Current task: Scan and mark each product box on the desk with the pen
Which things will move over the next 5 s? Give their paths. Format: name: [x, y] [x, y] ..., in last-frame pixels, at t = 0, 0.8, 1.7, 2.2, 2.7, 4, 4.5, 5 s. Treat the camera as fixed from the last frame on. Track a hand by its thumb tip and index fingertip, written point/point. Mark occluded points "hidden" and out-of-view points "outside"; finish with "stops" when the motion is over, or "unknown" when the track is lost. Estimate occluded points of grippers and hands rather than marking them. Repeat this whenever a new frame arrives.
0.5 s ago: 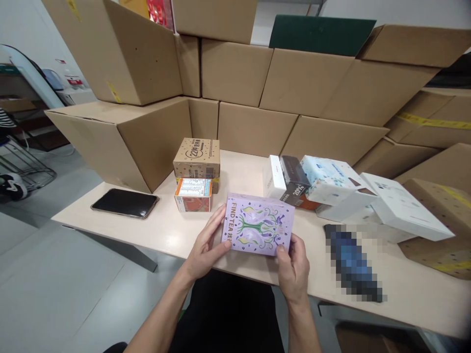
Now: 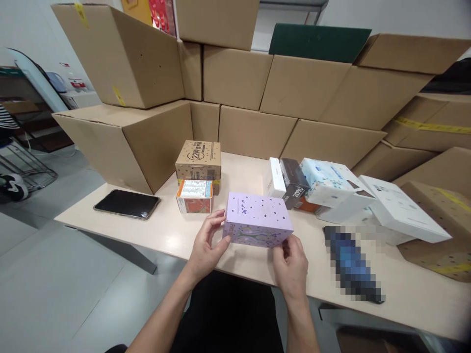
black pen: hidden hidden [303, 210] [298, 208] [290, 207] hidden [295, 241] [295, 241]
left hand: [229, 236]/[226, 220] [235, 238]/[224, 207] [238, 239]/[228, 205] stops
right hand: [280, 245]/[277, 235] [290, 232]/[290, 238] [273, 202]/[272, 207] [271, 204]/[269, 214] [267, 203]/[266, 217] [296, 233]/[300, 228] [331, 260]/[364, 260] [341, 271]/[378, 270]

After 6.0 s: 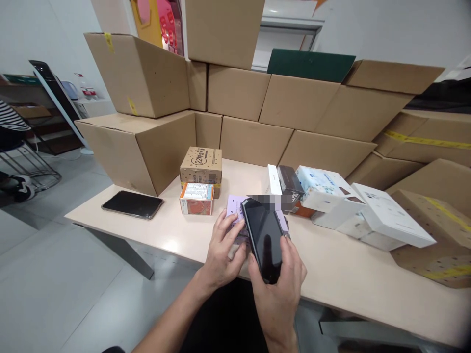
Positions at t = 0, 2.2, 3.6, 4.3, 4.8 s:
purple patterned tea box: [238, 214] [242, 192] [235, 183] stops
black handheld scanner: [264, 238] [353, 276] stops
white power bank box: [273, 180] [273, 180] [267, 239] [250, 223] [255, 228]
left hand: [240, 243]/[245, 222] [245, 214]/[237, 194] [228, 221]/[231, 212] [226, 223]/[224, 208] [213, 220]/[222, 212]
right hand: [252, 255]/[281, 237] [345, 281]/[374, 271] [310, 250]/[311, 238] [268, 250]/[277, 231] [286, 248]/[298, 233]

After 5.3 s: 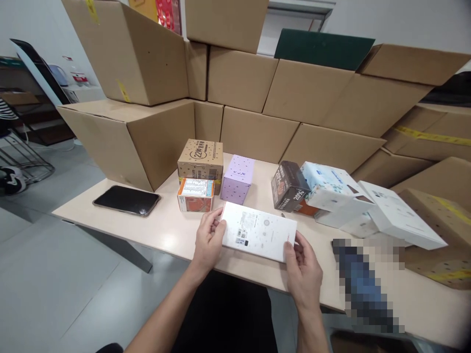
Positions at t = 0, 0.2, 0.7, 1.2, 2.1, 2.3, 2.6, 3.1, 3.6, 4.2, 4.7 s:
black pen: [287, 222] [287, 222] [287, 222] [297, 247] [281, 234] [282, 232] [278, 231] [274, 228] [274, 228] [325, 258] [302, 248]
white power bank box: [258, 232] [255, 230] [252, 231] [259, 235] [265, 239] [264, 238] [264, 239] [264, 239] [265, 239] [265, 236] [264, 232]
left hand: [223, 220]/[224, 210] [224, 220]/[224, 209] [223, 223]/[222, 204] [231, 227]/[235, 219] [245, 242]/[249, 233] [244, 241]/[248, 232] [244, 241]/[248, 233] [243, 242]/[248, 233] [243, 241]/[249, 232] [240, 236]/[245, 230] [236, 229]/[240, 228]
right hand: [287, 245]/[294, 232] [284, 245]/[289, 233] [288, 245]/[287, 235] [296, 243]/[295, 247] [264, 221]/[261, 221] [263, 222]/[261, 227] [260, 220]/[258, 226] [257, 219]/[254, 225] [257, 220]/[254, 225] [310, 231]/[310, 222] [310, 245]/[300, 229]

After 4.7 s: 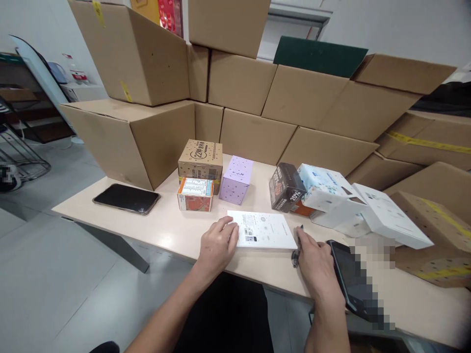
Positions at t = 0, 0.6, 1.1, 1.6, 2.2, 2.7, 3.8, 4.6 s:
black handheld scanner: [357, 281] [350, 274] [294, 246] [262, 233] [261, 232] [261, 232] [320, 255] [351, 276]
white power bank box: [261, 230] [261, 231] [259, 230] [249, 230] [246, 230] [246, 231] [261, 230] [261, 238]
left hand: [235, 228]/[238, 226] [241, 235]/[244, 229] [242, 236]/[247, 230] [239, 235]/[246, 218] [239, 235]/[248, 218] [238, 236]/[248, 218] [245, 237]/[239, 211] [232, 266]/[242, 228]
right hand: [305, 245]/[296, 229] [335, 268]/[368, 275] [282, 258]/[316, 244] [251, 246]/[278, 230] [250, 245]/[275, 228] [249, 244]/[275, 228] [304, 264]/[344, 255] [333, 276]/[357, 265]

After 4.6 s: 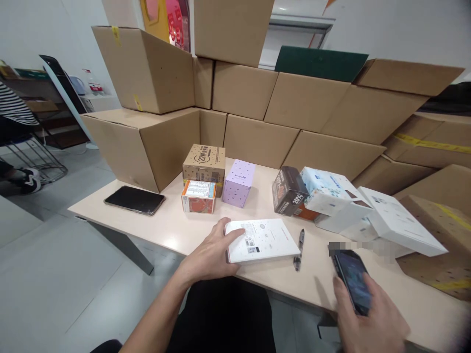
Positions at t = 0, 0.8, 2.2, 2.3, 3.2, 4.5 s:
white power bank box: [262, 240] [254, 168] [247, 171] stops
dark brown snack box: [290, 191] [290, 191] [253, 237] [252, 238] [264, 247] [260, 238]
left hand: [233, 268]/[243, 230] [275, 191]/[261, 166] [230, 216]/[229, 207] [227, 216]/[227, 206] [224, 231]/[232, 216] [235, 232]/[230, 213]
right hand: [335, 281]/[361, 271] [308, 268]/[315, 260] [275, 266]/[284, 244] [272, 267]/[282, 244] [280, 269]/[300, 246] [309, 260]/[294, 243]

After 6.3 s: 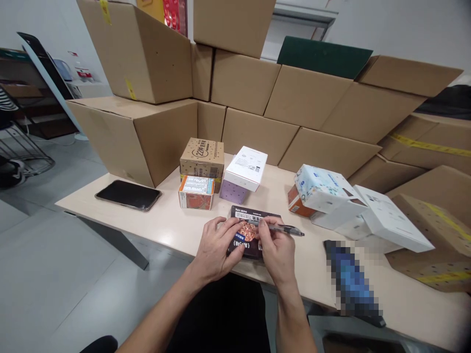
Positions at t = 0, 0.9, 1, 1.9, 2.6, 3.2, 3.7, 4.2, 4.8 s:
black pen: [275, 227] [271, 226] [271, 226] [286, 227] stops
black handheld scanner: [353, 282] [353, 282] [353, 282] [353, 282] [350, 277] [295, 257] [267, 246] [265, 242] [265, 240]
dark brown snack box: [255, 233] [255, 233] [255, 233] [259, 232] [259, 233] [257, 231] [249, 231] stops
right hand: [262, 221]/[258, 226] [261, 221]/[256, 224] [260, 221]/[256, 225] [297, 252]/[279, 226] [333, 275]/[366, 275] [272, 261]/[309, 243] [254, 253]/[281, 235] [251, 251]/[278, 233] [250, 251]/[277, 232]

